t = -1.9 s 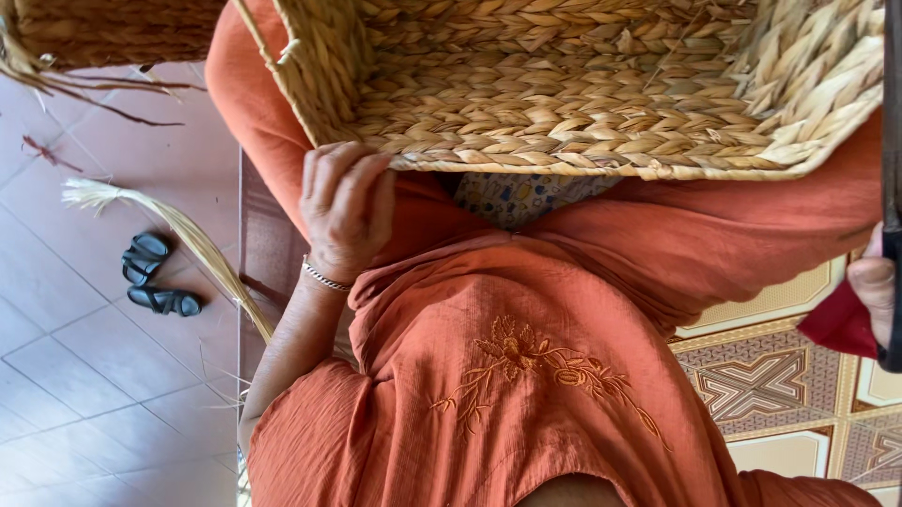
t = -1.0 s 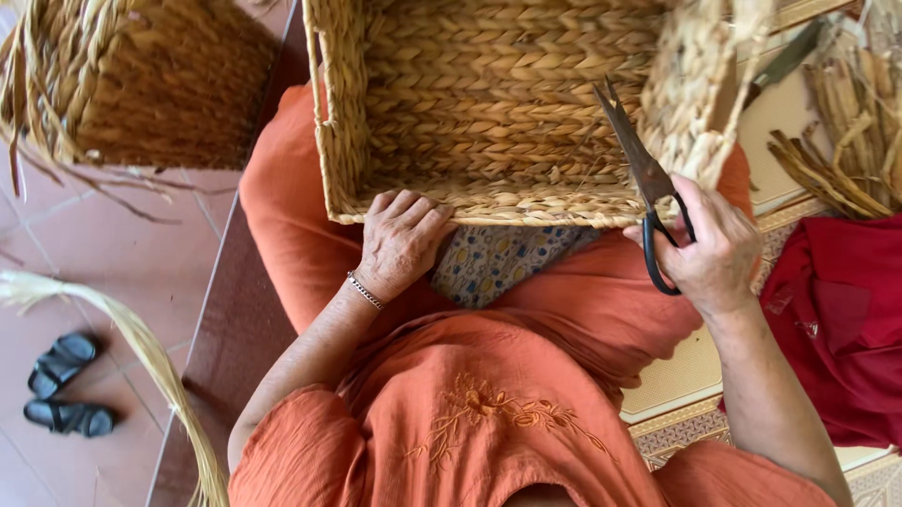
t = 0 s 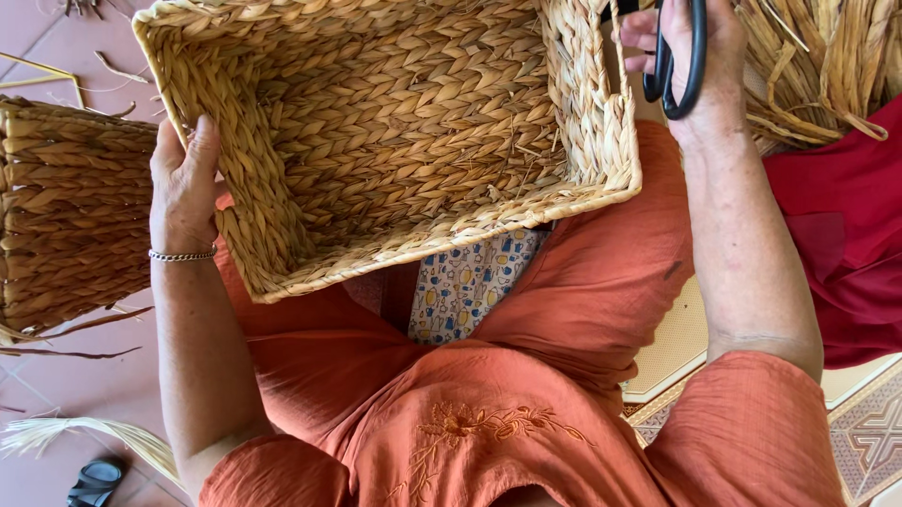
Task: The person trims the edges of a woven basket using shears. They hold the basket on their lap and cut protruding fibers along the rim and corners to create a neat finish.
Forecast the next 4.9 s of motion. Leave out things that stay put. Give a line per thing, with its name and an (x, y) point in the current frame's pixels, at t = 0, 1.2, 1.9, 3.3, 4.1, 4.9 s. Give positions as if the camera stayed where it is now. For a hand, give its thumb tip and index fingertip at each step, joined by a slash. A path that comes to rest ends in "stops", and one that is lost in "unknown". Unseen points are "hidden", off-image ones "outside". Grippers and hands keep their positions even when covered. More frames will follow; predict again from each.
rectangular woven basket: (402, 120) (363, 124) (364, 120) (377, 118) stops
black-handled metal shears: (674, 17) (686, 151) (641, 91) (636, 68) (621, 68) (612, 64)
left hand: (211, 116)/(202, 98) outside/(579, 7) outside/(578, 11) outside outside outside
right hand: (681, 0)/outside (731, 167)/(687, 150) (686, 85)/(625, 115) (688, 28)/(629, 105) (638, 40)/(613, 104) (623, 43)/(610, 103)

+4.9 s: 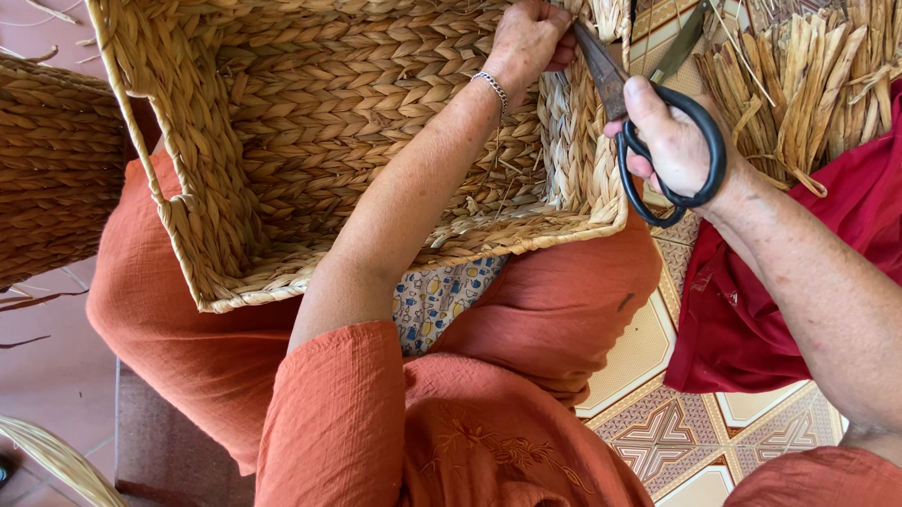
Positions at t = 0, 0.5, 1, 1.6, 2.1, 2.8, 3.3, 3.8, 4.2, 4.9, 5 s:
rectangular woven basket: (369, 124) (367, 132) (413, 148) (416, 147) (418, 163) (436, 179) (446, 181) (422, 185) (416, 174) (412, 174) (409, 172)
black-handled metal shears: (620, 99) (751, 87) (679, 108) (687, 110) (671, 145) (695, 175) (671, 193) (659, 193) (658, 184) (671, 181) (675, 180)
left hand: (563, 15)/(568, 27) (536, 42)/(536, 50) (349, 44)/(361, 51) (170, 126)/(144, 83) (176, 134)/(189, 139) (185, 195)/(162, 151) (245, 192)/(202, 157) (531, 247)/(548, 239) (559, 258)/(550, 245) (458, 196)/(486, 187) (460, 196)/(486, 191)
right hand: (637, 80)/(611, 135) (756, 127)/(720, 122) (639, 134)/(661, 97) (646, 140)/(668, 102) (637, 139)/(655, 123) (657, 206)/(675, 169) (634, 207)/(651, 181) (629, 202)/(644, 183) (630, 200)/(645, 175) (645, 191)/(654, 180) (648, 194)/(659, 178)

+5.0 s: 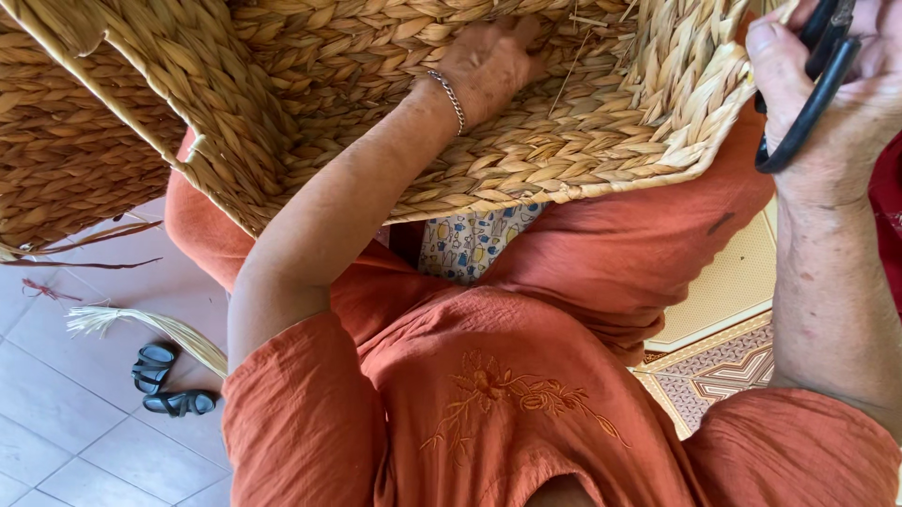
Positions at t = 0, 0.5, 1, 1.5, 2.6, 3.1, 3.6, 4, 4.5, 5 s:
rectangular woven basket: (416, 49) (410, 55) (408, 56) (417, 59) outside (409, 24) (381, 7) outside outside outside
black-handled metal shears: (832, 35) (819, 39) (818, 38) (812, 67) outside outside outside outside (819, 25) (718, 64)
left hand: (494, 71)/(530, 61) (517, 72)/(551, 61) (513, 89)/(530, 68) (522, 84)/(532, 74) (492, 75)/(517, 65) outside outside (126, 94)/outside (70, 56)/outside outside
right hand: (774, 63)/(802, 33) (767, 66)/(813, 4) (763, 71)/(811, 5) (760, 70)/outside (730, 63)/outside (740, 45)/outside outside outside (723, 101)/(842, 3) (684, 150)/(801, 25)

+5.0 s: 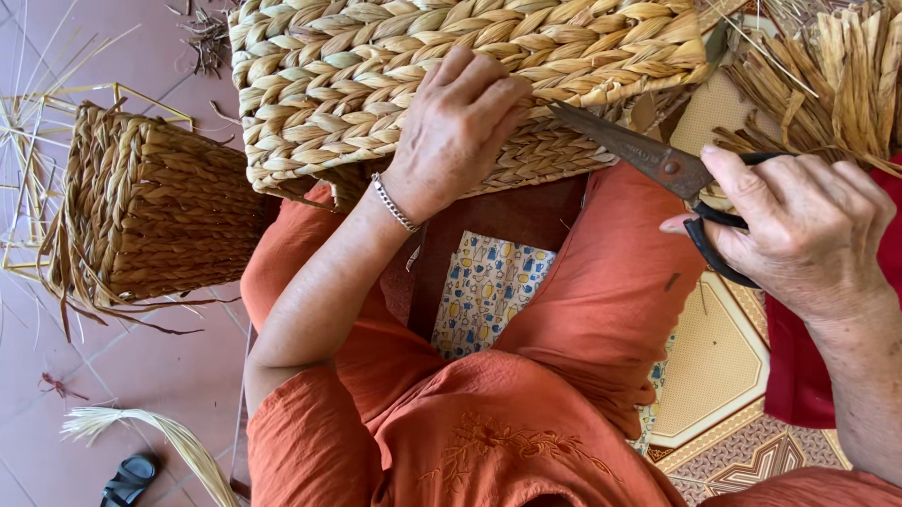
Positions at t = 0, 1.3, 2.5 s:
black-handled metal shears: (676, 172) (648, 168) (747, 156)
left hand: (525, 109)/(524, 88) (532, 80)/(548, 62) (582, 60)/(595, 51)
right hand: (667, 222)/(715, 152) (639, 214)/(683, 139) (727, 237)/(784, 142)

